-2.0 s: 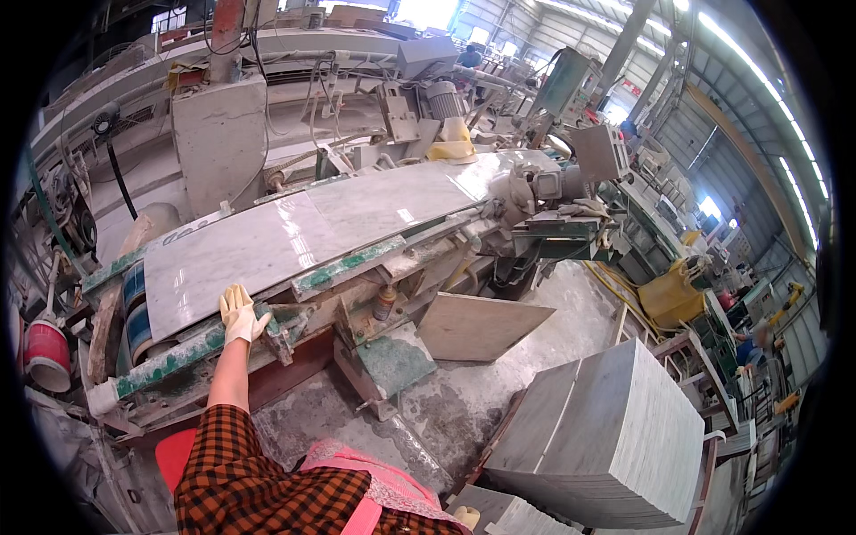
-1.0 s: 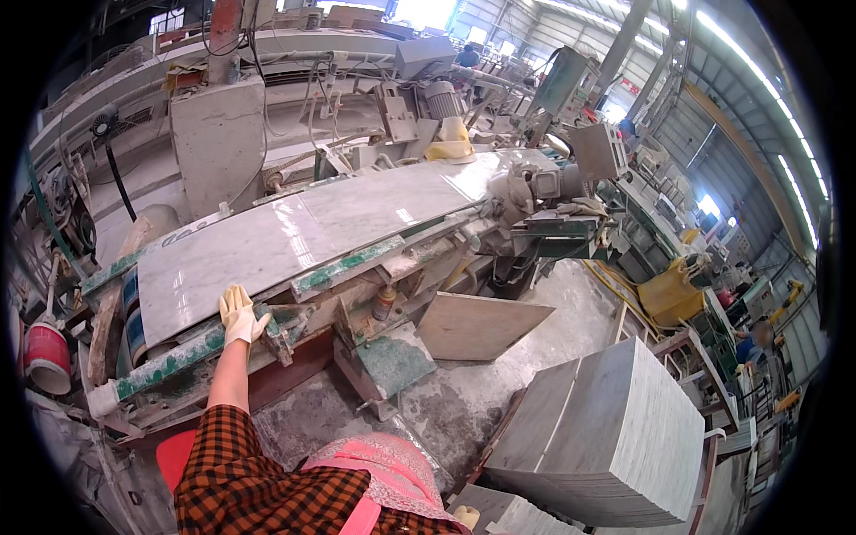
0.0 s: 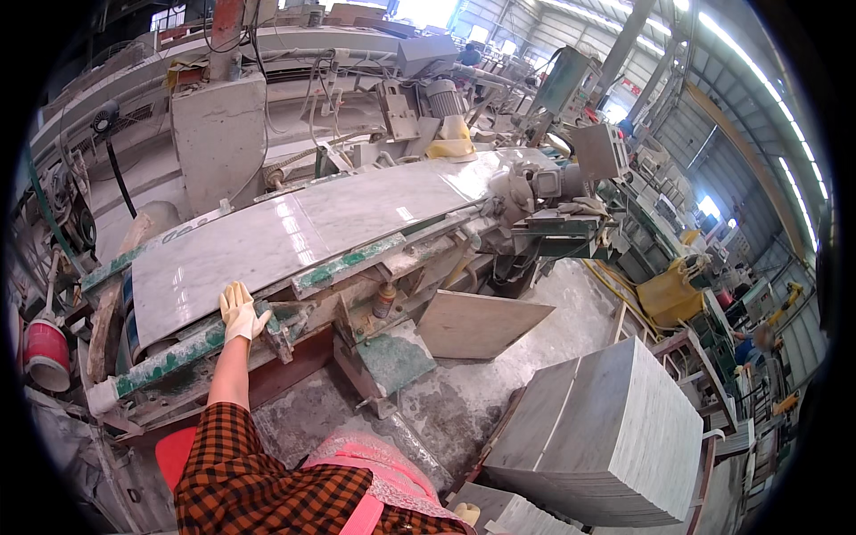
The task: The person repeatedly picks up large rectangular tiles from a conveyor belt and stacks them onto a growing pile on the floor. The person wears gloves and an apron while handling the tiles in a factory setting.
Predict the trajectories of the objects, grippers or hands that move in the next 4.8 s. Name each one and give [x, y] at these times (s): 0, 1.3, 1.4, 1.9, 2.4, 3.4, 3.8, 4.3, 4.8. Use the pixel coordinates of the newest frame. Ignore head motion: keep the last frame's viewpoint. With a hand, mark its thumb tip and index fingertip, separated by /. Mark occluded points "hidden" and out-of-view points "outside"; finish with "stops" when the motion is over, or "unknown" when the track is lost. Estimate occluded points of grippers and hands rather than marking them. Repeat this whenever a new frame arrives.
right hand: [471, 501]/[465, 505] [466, 494]/[464, 499] [467, 494]/[466, 498] [472, 489]/[471, 490] [457, 477]/[455, 481] [434, 473]/[431, 475] [434, 453]/[431, 456] [408, 441]/[409, 442] [406, 456]/[413, 451]

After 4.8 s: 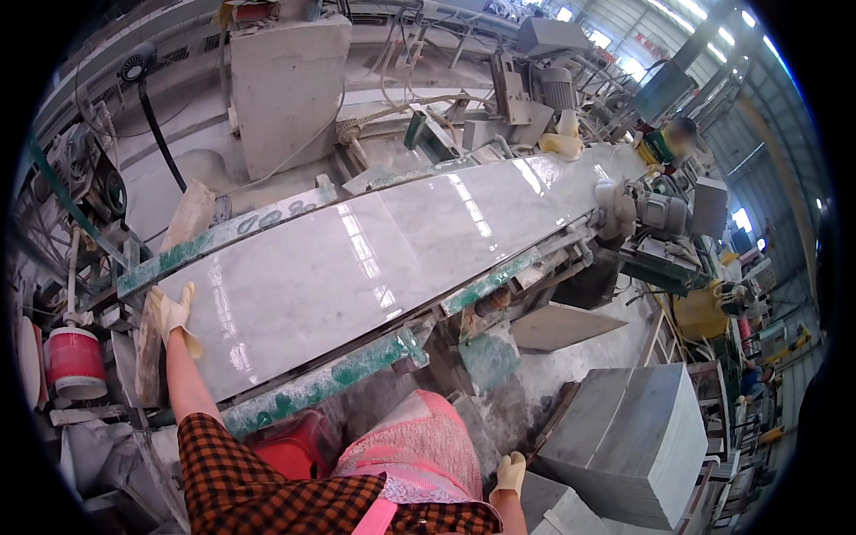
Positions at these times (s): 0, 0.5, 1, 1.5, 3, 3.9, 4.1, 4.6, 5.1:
large grey marble tile: [294, 288] [294, 288] [294, 288] [294, 288] [284, 294] [279, 311] [284, 307] [408, 333] outside
left hand: [189, 287]/[154, 288] [195, 340]/[158, 342] [211, 368]/[174, 366] [207, 370]/[181, 376] [197, 343]/[179, 339] [177, 347]/[169, 351] [163, 347]/[162, 357] [229, 228]/[223, 204] [582, 424]/[581, 426]
right hand: [506, 458]/[509, 452] [500, 452]/[499, 453] [511, 478]/[509, 480] [513, 477]/[513, 476] [404, 275]/[403, 288] [373, 266]/[373, 271] [369, 265]/[366, 273] [539, 381]/[514, 381] outside

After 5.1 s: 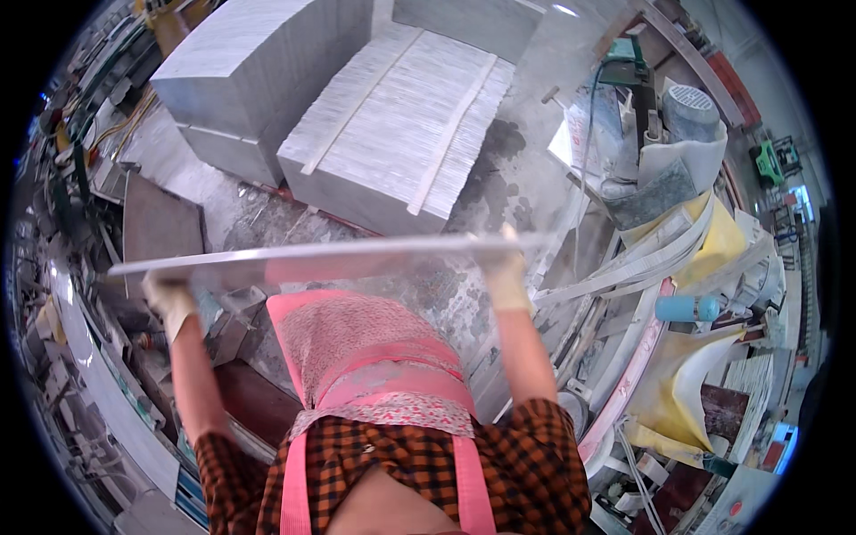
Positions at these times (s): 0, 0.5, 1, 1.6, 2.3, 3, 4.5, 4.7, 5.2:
large grey marble tile: [334, 259] [412, 220] [382, 161] [410, 68] [431, 55] [460, 13] stops
left hand: [153, 269]/[160, 260] [252, 144]/[274, 156] [234, 236]/[225, 233] [312, 47]/[304, 47] [351, 28]/[356, 25] [369, 69]/[374, 80] [267, 228]/[283, 218] [213, 335]/[221, 319] [183, 451]/[181, 465]
right hand: [493, 240]/[484, 233] [561, 248]/[543, 254] [451, 102]/[447, 113] [499, 83]/[495, 91] [522, 76]/[516, 85] [537, 53]/[520, 59] [454, 115]/[446, 134] [456, 118]/[447, 135] [255, 194]/[263, 203]

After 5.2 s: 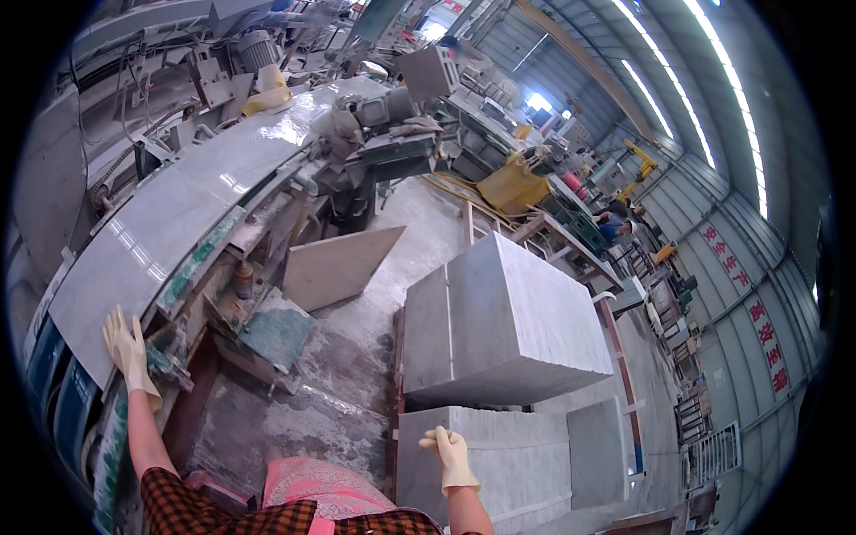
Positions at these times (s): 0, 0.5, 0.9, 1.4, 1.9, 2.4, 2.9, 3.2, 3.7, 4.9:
right hand: [439, 429]/[430, 435] [388, 419]/[385, 422] [388, 417]/[385, 422] [409, 457]/[412, 459] [406, 455]/[409, 457] [398, 469]/[397, 473] [399, 457]/[394, 460] [396, 461]/[390, 465] [395, 458]/[390, 461] [389, 456]/[387, 459]

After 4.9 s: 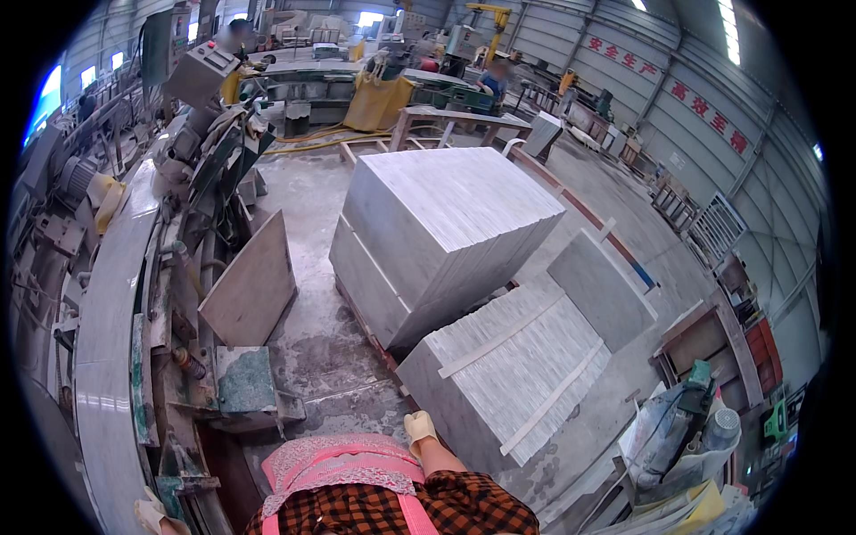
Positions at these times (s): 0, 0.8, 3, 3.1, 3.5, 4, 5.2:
right hand: [407, 418]/[409, 421] [403, 415]/[407, 420] [327, 418]/[332, 417] [338, 420]/[343, 419] [374, 425]/[381, 424] [411, 442]/[414, 446] [308, 434]/[313, 435]

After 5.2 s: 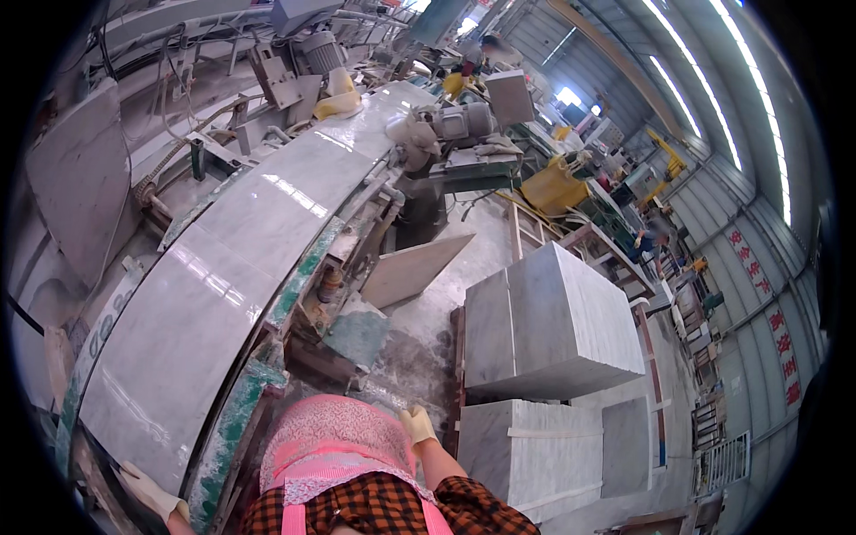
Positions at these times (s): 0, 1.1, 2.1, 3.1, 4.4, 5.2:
large grey marble tile: [167, 358] [167, 358] [167, 358] [143, 422] [142, 449] [238, 380]
left hand: [126, 472]/[121, 476] [121, 475]/[119, 477] [117, 479]/[123, 485] [135, 494]/[136, 494] [106, 466]/[113, 469] [87, 372]/[104, 369]
right hand: [400, 409]/[400, 412] [422, 407]/[421, 406] [438, 398]/[434, 399] [241, 285]/[249, 273] [144, 311]/[139, 300] [366, 344]/[349, 354]

